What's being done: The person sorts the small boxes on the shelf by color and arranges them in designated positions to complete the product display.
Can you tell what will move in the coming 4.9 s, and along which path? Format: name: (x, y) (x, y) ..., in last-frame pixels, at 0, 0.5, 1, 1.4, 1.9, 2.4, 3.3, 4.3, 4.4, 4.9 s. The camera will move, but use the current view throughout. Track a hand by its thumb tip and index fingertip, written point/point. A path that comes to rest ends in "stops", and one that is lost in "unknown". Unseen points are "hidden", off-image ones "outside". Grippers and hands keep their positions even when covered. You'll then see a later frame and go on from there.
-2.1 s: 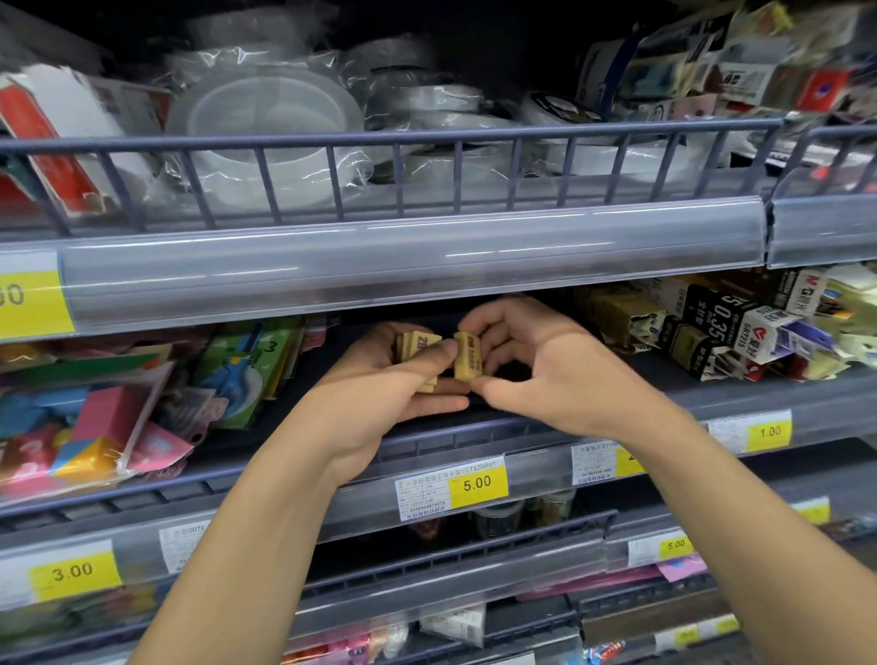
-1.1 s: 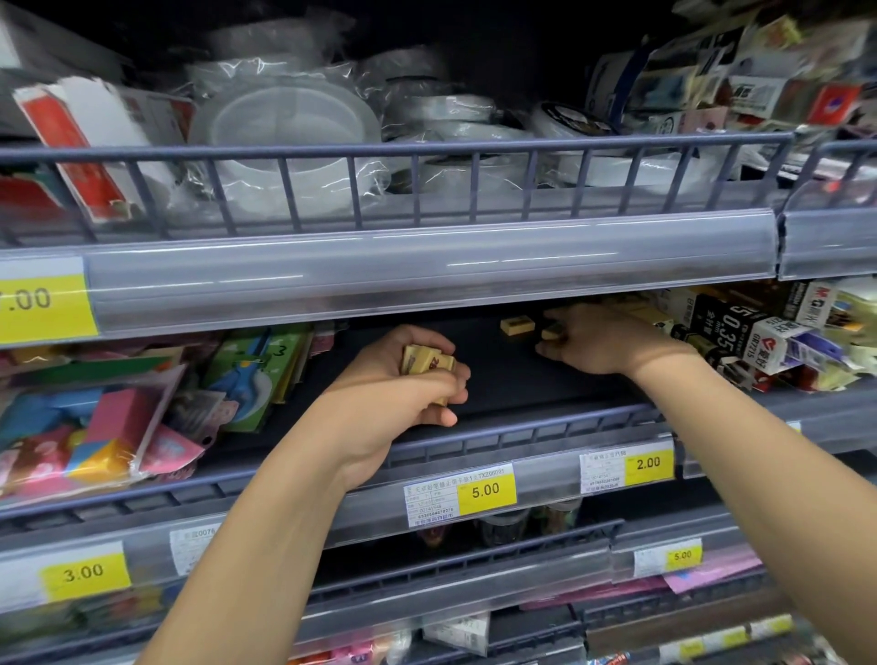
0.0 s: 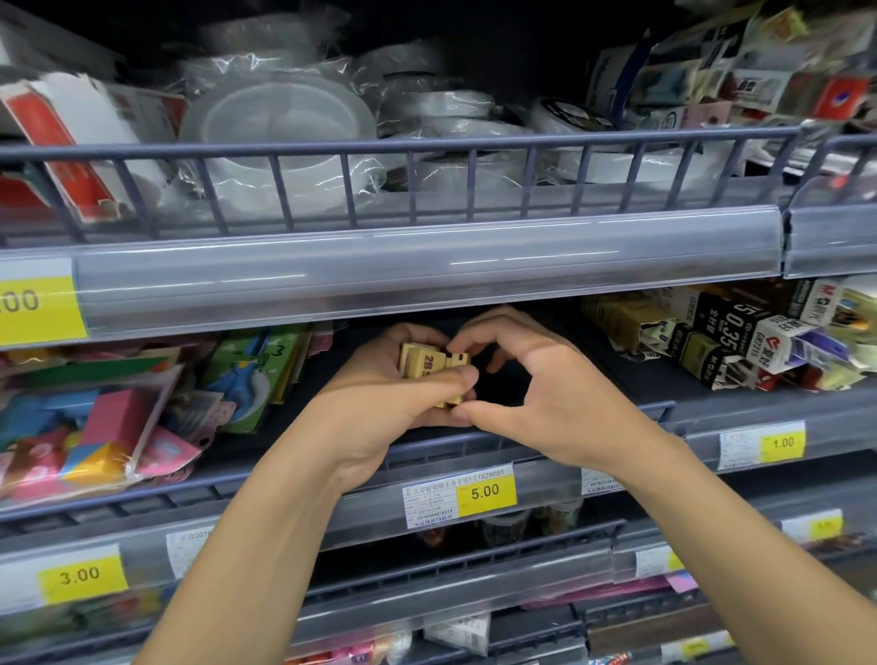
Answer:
stack of yellow 2B erasers: (429, 365) (426, 364) (429, 365) (413, 366) (339, 640) outside hidden hidden hidden outside
yellow 2B eraser: hidden (517, 325) (518, 346) (506, 350) (497, 628) outside outside outside outside outside
left hand: (474, 377)/(454, 350) (466, 373)/(447, 346) (466, 375)/(449, 347) (461, 372)/(440, 333) (383, 660)/(374, 592) outside outside outside outside outside
right hand: (457, 406)/(448, 348) (529, 344)/(510, 302) (522, 353)/(516, 340) (501, 370)/(489, 338) (485, 662)/(478, 614) outside outside outside outside outside

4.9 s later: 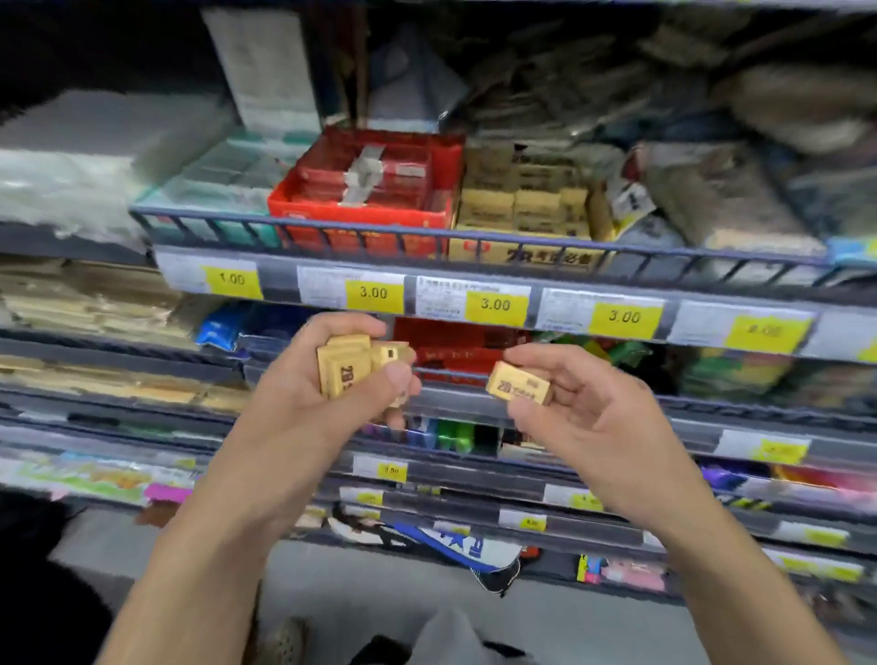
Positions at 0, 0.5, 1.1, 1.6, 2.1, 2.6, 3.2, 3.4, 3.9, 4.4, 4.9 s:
stack of yellow 2B erasers: (360, 367) (413, 186) (383, 155) (410, 159) (409, 157) (407, 157) (390, 163) (384, 160) (388, 157) (421, 171) (408, 162)
yellow 2B eraser: (518, 385) (616, 207) (546, 200) (537, 213) hidden hidden (536, 200) (536, 200) (536, 200) hidden hidden
yellow 2B eraser: hidden hidden hidden hidden (463, 154) (491, 137) (562, 105) (585, 159) (577, 212) hidden hidden
left hand: (403, 364)/(380, 323) (471, 169)/(445, 137) (431, 148)/(412, 117) (463, 153)/(439, 128) (456, 133)/(444, 150) (466, 136)/(449, 141) (443, 146)/(426, 140) (442, 142)/(424, 136) (439, 140)/(427, 127) (484, 148)/(459, 154) (466, 136)/(463, 145)
right hand: (511, 411)/(505, 368) (616, 221)/(607, 177) (541, 196)/(534, 179) (526, 206)/(522, 187) (467, 189)/(457, 101) (519, 138)/(468, 109) (574, 121)/(566, 86) (582, 162)/(585, 146) (568, 214)/(573, 202) (544, 178)/(541, 138) (458, 188)/(457, 112)

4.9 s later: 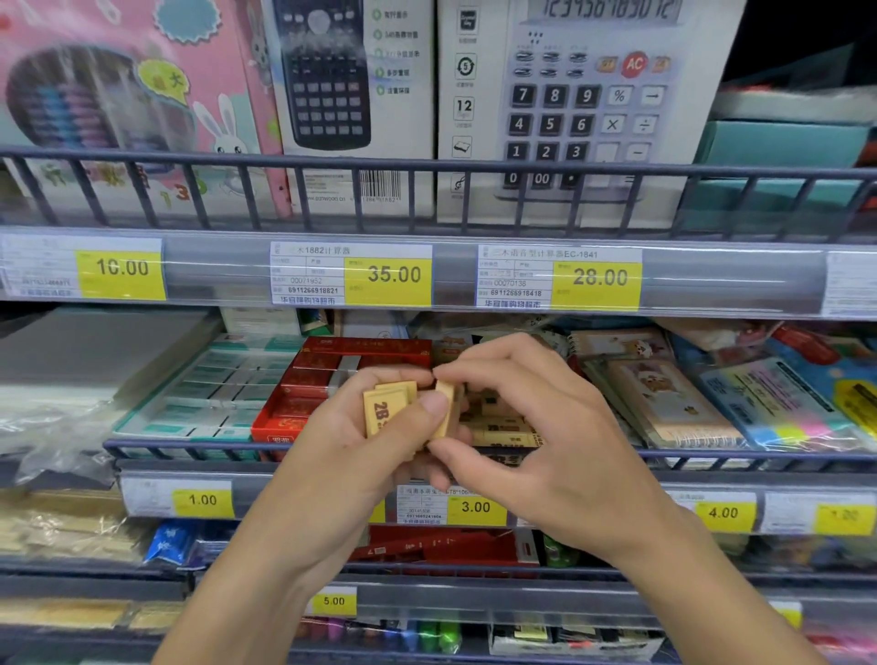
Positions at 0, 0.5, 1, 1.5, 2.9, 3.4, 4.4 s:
stack of yellow 2B erasers: (392, 409) (386, 411) (382, 408) (366, 405) (372, 404) (368, 398) (380, 404)
yellow 2B eraser: (444, 409) (462, 419) (468, 396) (508, 419) hidden (504, 418) (504, 418)
yellow 2B eraser: hidden hidden hidden hidden (435, 401) (556, 368) (538, 429)
left hand: (443, 397)/(437, 382) (437, 409)/(432, 383) (438, 404)/(425, 377) (421, 393)/(408, 384) (432, 403)/(424, 377) (420, 390)/(415, 370) (412, 402)/(419, 386)
right hand: (440, 438)/(434, 375) (458, 448)/(430, 382) (469, 415)/(457, 364) (506, 419)/(494, 411) (432, 435)/(412, 360) (547, 393)/(537, 358) (539, 430)/(535, 421)

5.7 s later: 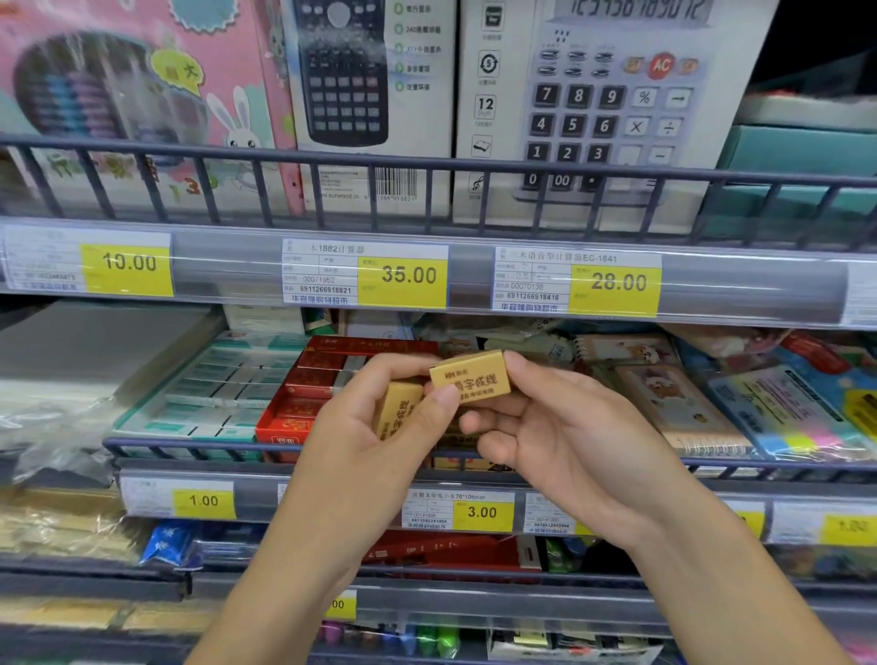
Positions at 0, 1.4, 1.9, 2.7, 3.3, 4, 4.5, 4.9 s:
yellow 2B eraser: (470, 377) (475, 416) hidden hidden hidden hidden hidden hidden
yellow 2B eraser: hidden (387, 399) (415, 399) (420, 415) (446, 404) (453, 433) (471, 433) (471, 433)
left hand: (450, 395)/(454, 370) (396, 390)/(412, 363) (406, 385)/(405, 372) (419, 401)/(425, 364) (430, 405)/(426, 372) (435, 449)/(427, 431) (458, 443)/(451, 415) (471, 452)/(467, 438)
right hand: (504, 360)/(450, 371) (465, 415)/(461, 402) (422, 446)/(411, 373) (428, 455)/(429, 341) (470, 423)/(454, 376) (464, 431)/(464, 431) (553, 415)/(549, 406) (542, 430)/(536, 406)

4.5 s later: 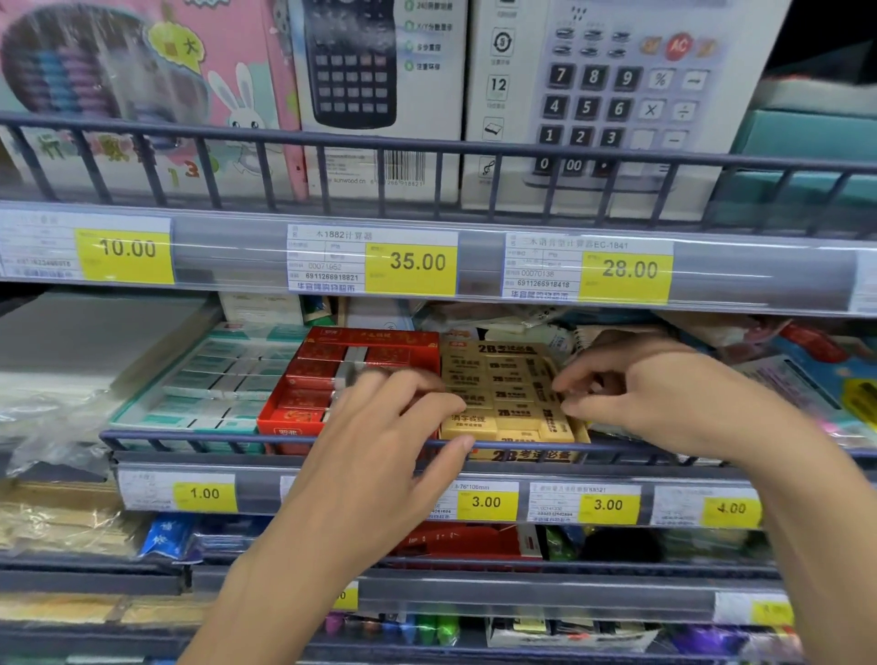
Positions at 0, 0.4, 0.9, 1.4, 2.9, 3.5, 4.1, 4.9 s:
left hand: (464, 433)/(455, 405) (477, 442)/(471, 428) (486, 405)/(490, 372) (491, 418)/(502, 391) (462, 379)/(478, 376) (329, 377)/(351, 345) (326, 376)/(346, 340) (320, 372)/(341, 341)
right hand: (557, 404)/(553, 395) (547, 419)/(539, 396) (546, 399)/(540, 372) (549, 376)/(529, 353) (503, 403)/(482, 363) (378, 369)/(384, 344) (359, 360)/(396, 353) (371, 380)/(374, 402)

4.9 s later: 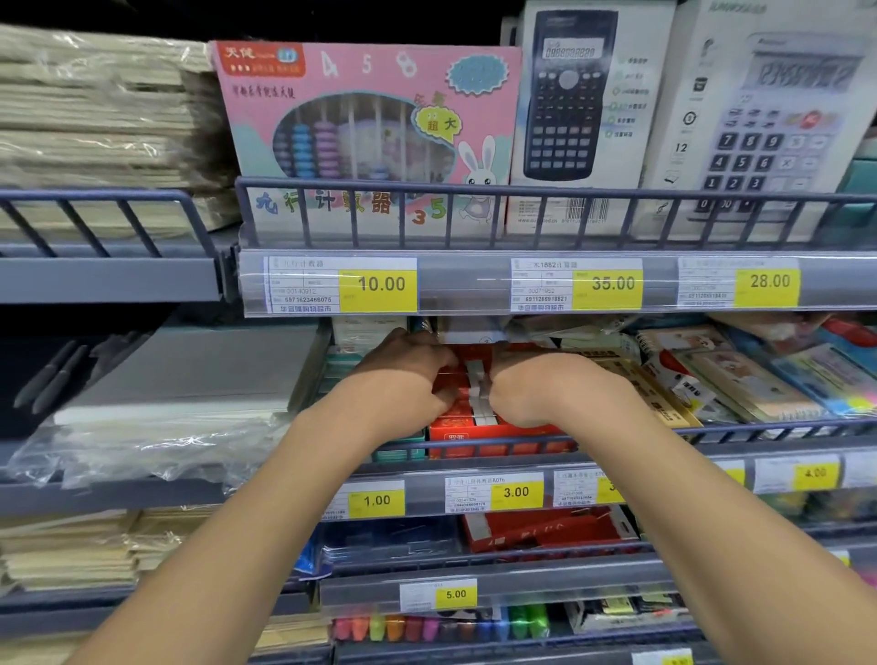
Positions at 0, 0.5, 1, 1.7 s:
left hand: (455, 384)/(460, 356) (459, 384)/(461, 353) (452, 379)/(459, 348) (346, 395)/(355, 377)
right hand: (503, 387)/(504, 407) (497, 374)/(505, 367) (482, 369)/(472, 350) (395, 407)/(374, 381)

